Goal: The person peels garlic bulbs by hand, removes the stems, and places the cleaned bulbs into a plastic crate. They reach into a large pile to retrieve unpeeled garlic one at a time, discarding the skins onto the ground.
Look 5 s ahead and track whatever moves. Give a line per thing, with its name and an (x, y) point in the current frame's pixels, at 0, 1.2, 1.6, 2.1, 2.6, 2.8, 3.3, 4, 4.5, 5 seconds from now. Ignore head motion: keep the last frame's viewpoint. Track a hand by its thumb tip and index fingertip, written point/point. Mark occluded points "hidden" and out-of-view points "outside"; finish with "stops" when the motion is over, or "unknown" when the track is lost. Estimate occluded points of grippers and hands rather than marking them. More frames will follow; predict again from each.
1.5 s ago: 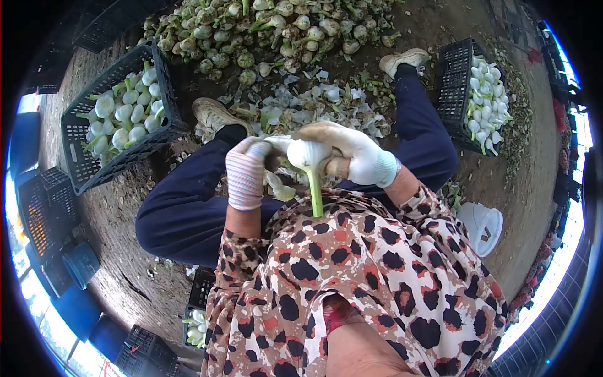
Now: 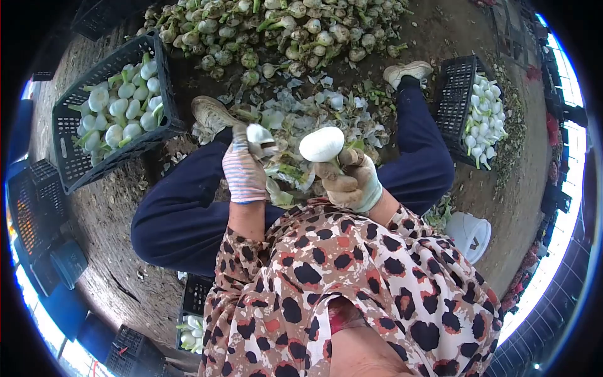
large garlic bulb with long green stem: (321, 144) (121, 116) stops
garlic bulb with green stem: (250, 77) (260, 114) (306, 135) (317, 158) (333, 174) (326, 158) (299, 155) (311, 149) (306, 156) (306, 142)
left hand: (247, 127)/(258, 129) (277, 132)/(253, 100) (321, 152)/(294, 105) (321, 162)/(314, 130) (334, 184)/(320, 139) (313, 171)/(304, 132) (283, 145)/(286, 131) (302, 153)/(292, 124) (302, 160)/(288, 116) (302, 152)/(291, 120)
right hand: (349, 155)/(313, 150) (284, 99)/(278, 101) (312, 133)/(304, 112) (333, 149)/(317, 129) (338, 151)/(334, 134) (341, 147)/(339, 133) (340, 127)/(337, 97) (329, 130)/(326, 122) (338, 102)/(333, 99) (321, 131)/(317, 115)

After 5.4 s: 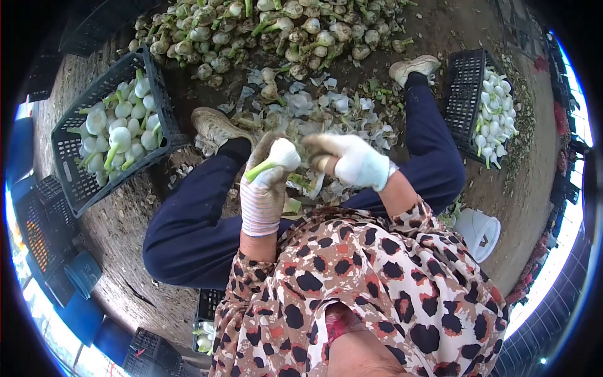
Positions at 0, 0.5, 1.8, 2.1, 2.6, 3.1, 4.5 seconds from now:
garlic bulb with green stem: (269, 90) (262, 88) (317, 182) (313, 177) (303, 188) (301, 198) hidden
left hand: (273, 167)/(265, 135) (186, 143)/(201, 130) (305, 182)/(321, 152) (311, 181)/(293, 153) (287, 184)/(288, 163) (296, 197)/(288, 150) (227, 118)/(231, 118)
right hand: (323, 158)/(306, 140) (273, 103)/(268, 102) (332, 167)/(316, 151) (333, 177)/(323, 151) (329, 192)/(325, 181) (338, 178)/(322, 133) (269, 87)/(264, 77)

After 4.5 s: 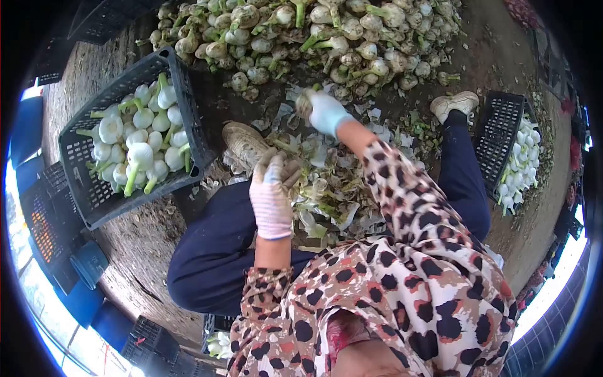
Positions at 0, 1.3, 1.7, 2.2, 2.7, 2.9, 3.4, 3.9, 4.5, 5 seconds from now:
small garlic bulb with green stem: (304, 104) (370, 254) (365, 252) (364, 258) (358, 248) (363, 244) (362, 234) (353, 224) (337, 200) hidden
garlic bulb with short green stem: hidden hidden hidden (349, 101) (349, 101) (349, 101) (349, 101) (349, 101) (349, 101) (333, 94)
left hand: (273, 157)/(274, 151) (378, 275)/(370, 220) (380, 264)/(363, 224) (355, 261)/(350, 227) (346, 251)/(351, 220) (359, 250)/(350, 217) (347, 239)/(348, 210) (344, 237)/(341, 207) (326, 213)/(322, 185) (239, 176)/(249, 166)
right hand: (312, 111)/(306, 98) (386, 241)/(377, 223) (391, 241)/(384, 225) (388, 255)/(388, 251) (391, 231)/(389, 208) (373, 250)/(374, 238) (380, 220)/(378, 219) (379, 206)/(373, 189) (364, 180)/(357, 165) (343, 102)/(340, 91)

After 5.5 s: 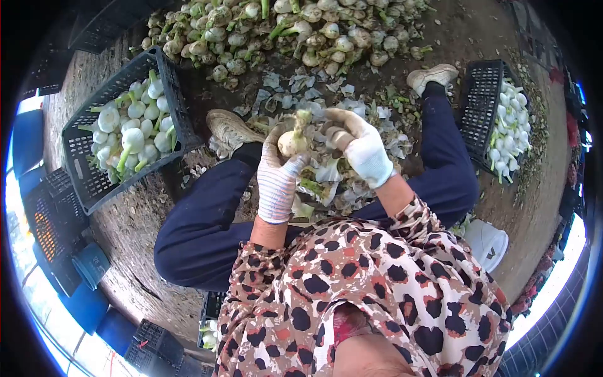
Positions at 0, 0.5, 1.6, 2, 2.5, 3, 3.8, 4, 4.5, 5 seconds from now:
garlic bulb with short green stem: (292, 144) (327, 184) (330, 207) (324, 202) (297, 204) (307, 192) (284, 174) (285, 164) hidden hidden
garlic bulb with ragged stem: hidden hidden hidden hidden hidden hidden hidden hidden (341, 45) (315, 152)
left hand: (307, 152)/(288, 127) (338, 194)/(312, 162) (338, 212)/(318, 179) (301, 206)/(308, 173) (275, 193)/(296, 173) (296, 193)/(295, 164) (274, 175)/(271, 143) (262, 165)/(264, 137) (235, 130)/(241, 116) (333, 166)/(302, 125)
right hand: (330, 139)/(321, 119) (342, 186)/(325, 162) (347, 204)/(340, 185) (351, 204)/(345, 192) (364, 167)/(358, 144) (334, 177)/(326, 164) (340, 152)/(326, 130) (322, 163)/(305, 148) (340, 52)/(346, 35) (349, 154)/(340, 116)

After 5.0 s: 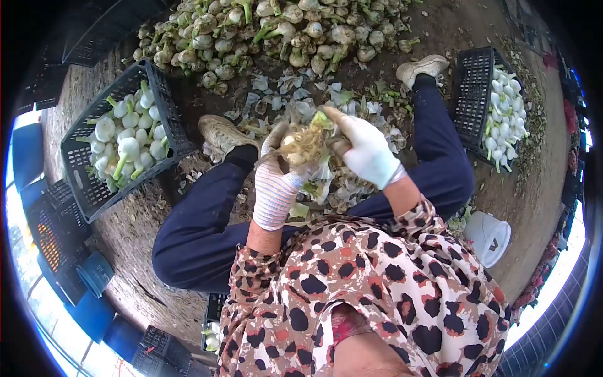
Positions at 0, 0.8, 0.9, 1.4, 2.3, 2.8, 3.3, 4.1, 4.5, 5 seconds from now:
garlic bulb with ragged stem: (300, 151) (317, 200) (318, 204) (310, 198) (300, 200) (307, 189) (298, 181) hidden hidden hidden
plump garlic bulb with green stem: hidden hidden hidden hidden hidden hidden hidden (326, 63) (309, 158) (316, 184)
left hand: (316, 163)/(285, 125) (340, 214)/(312, 167) (319, 212)/(313, 172) (316, 209)/(298, 173) (292, 205)/(293, 163) (299, 206)/(288, 183) (287, 195)/(278, 189) (279, 123)/(276, 114) (327, 173)/(288, 133) (332, 197)/(298, 157)
right hand: (334, 151)/(323, 114) (341, 191)/(320, 171) (337, 189)/(319, 171) (343, 199)/(331, 180) (352, 168)/(337, 153) (361, 119)/(351, 103) (332, 146)/(330, 134) (332, 74)/(325, 53) (324, 151)/(316, 132) (336, 185)/(319, 160)

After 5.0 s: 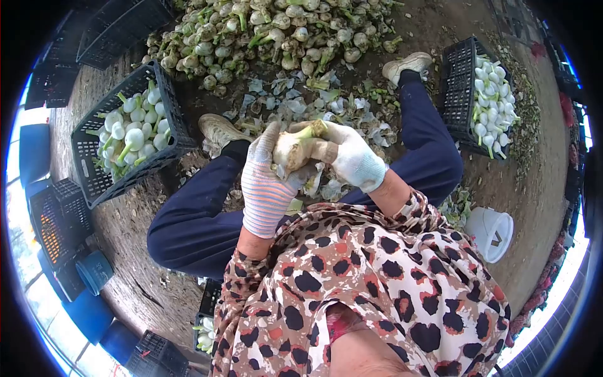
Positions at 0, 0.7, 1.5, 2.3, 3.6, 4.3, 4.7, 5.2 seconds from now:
plump garlic bulb with green stem: (292, 151) (291, 169) (287, 174) (275, 173) (274, 158) (277, 157) (272, 157) (263, 159)
left hand: (310, 166)/(274, 126) (313, 179)/(287, 140) (285, 196)/(287, 142) (257, 158)/(274, 142) (261, 146)/(271, 142) (263, 150)/(275, 141) (272, 163)/(260, 133) (258, 158)/(248, 124)
right hand: (308, 147)/(294, 130) (310, 158)/(299, 145) (306, 139)/(295, 134) (308, 125)/(296, 121) (292, 165)/(287, 150) (294, 161)/(291, 150) (306, 152)/(293, 126) (296, 150)/(287, 140)

